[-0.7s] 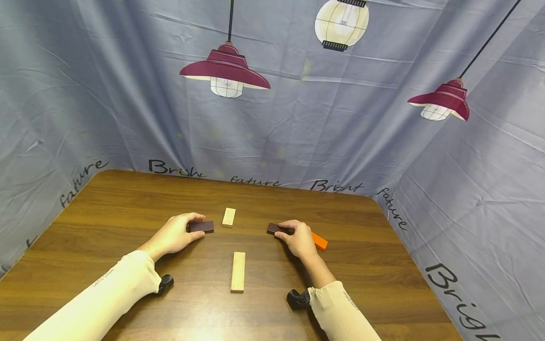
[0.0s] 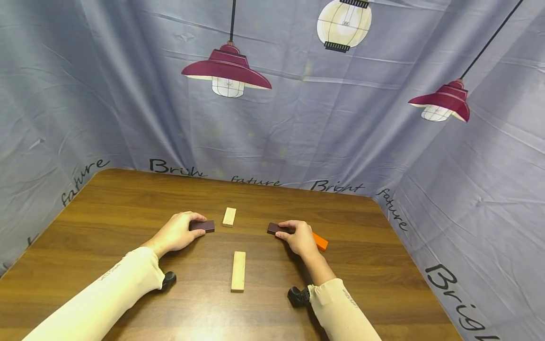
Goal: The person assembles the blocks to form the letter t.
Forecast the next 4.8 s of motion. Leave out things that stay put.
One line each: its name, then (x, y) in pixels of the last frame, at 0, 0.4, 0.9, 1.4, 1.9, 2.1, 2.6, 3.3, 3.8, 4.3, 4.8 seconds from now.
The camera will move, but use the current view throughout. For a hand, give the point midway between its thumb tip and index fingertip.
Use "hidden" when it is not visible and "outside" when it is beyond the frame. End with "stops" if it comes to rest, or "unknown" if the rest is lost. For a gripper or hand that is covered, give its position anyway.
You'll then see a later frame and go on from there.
dark purple rectangular block: (203, 226) (208, 227) (221, 235) (227, 243) stops
left hand: (210, 226) (215, 226) (228, 236) (235, 244) (236, 247) (239, 247) (243, 251) stops

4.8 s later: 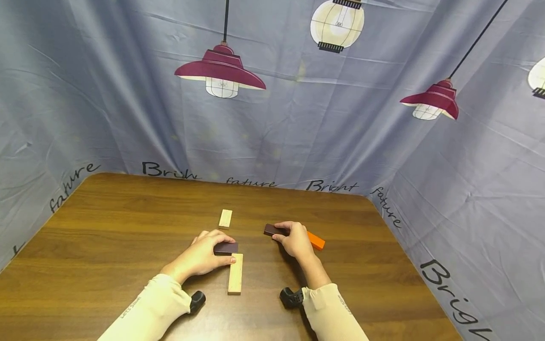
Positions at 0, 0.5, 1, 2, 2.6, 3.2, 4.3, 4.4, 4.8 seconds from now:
dark purple rectangular block: (274, 231) (275, 233) (275, 234) (251, 246) stops
left hand: (240, 253) (240, 253) (241, 252) (240, 253) (241, 253) (241, 252) (235, 231) (230, 224) (226, 214)
right hand: (279, 232) (278, 234) (278, 236) (254, 248) (249, 253) (246, 256) stops

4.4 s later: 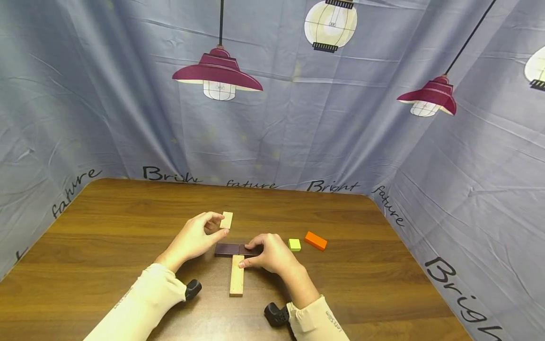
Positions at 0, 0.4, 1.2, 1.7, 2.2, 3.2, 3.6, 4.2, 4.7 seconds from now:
short light wooden block: (227, 221) (227, 221) (226, 221) (232, 225) (240, 232) stops
left hand: (230, 225) (227, 216) (231, 220) (235, 223) (244, 230) (244, 230) (239, 246) (243, 252) (244, 252)

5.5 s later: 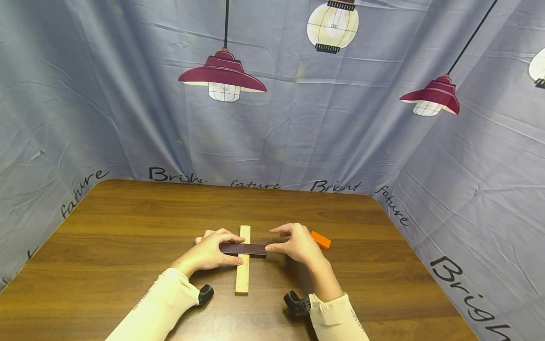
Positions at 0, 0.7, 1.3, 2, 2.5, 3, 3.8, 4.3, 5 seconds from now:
small yellow-green square block: (299, 244) (299, 243) (291, 242) (281, 256) (255, 292) (246, 302) stops
right hand: (273, 242) (302, 243) (295, 244) (283, 261) (259, 297) (250, 310) (248, 312) (247, 311) (275, 253)

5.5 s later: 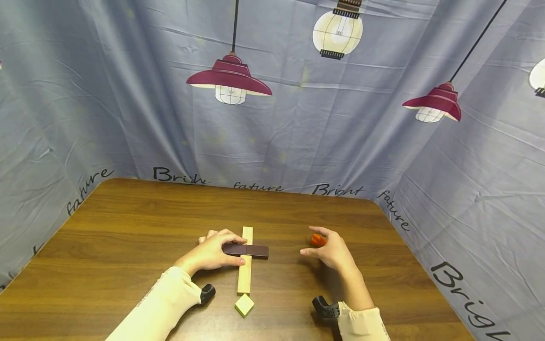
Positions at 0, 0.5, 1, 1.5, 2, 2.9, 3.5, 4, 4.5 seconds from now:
orange rectangular block: (318, 241) (318, 241) (322, 242) (320, 242) (310, 248) (281, 282) (273, 299) (267, 303) (267, 304)
right hand: (311, 240) (322, 240) (324, 243) (323, 244) (312, 250) (284, 288) (278, 303) (273, 306) (271, 307)

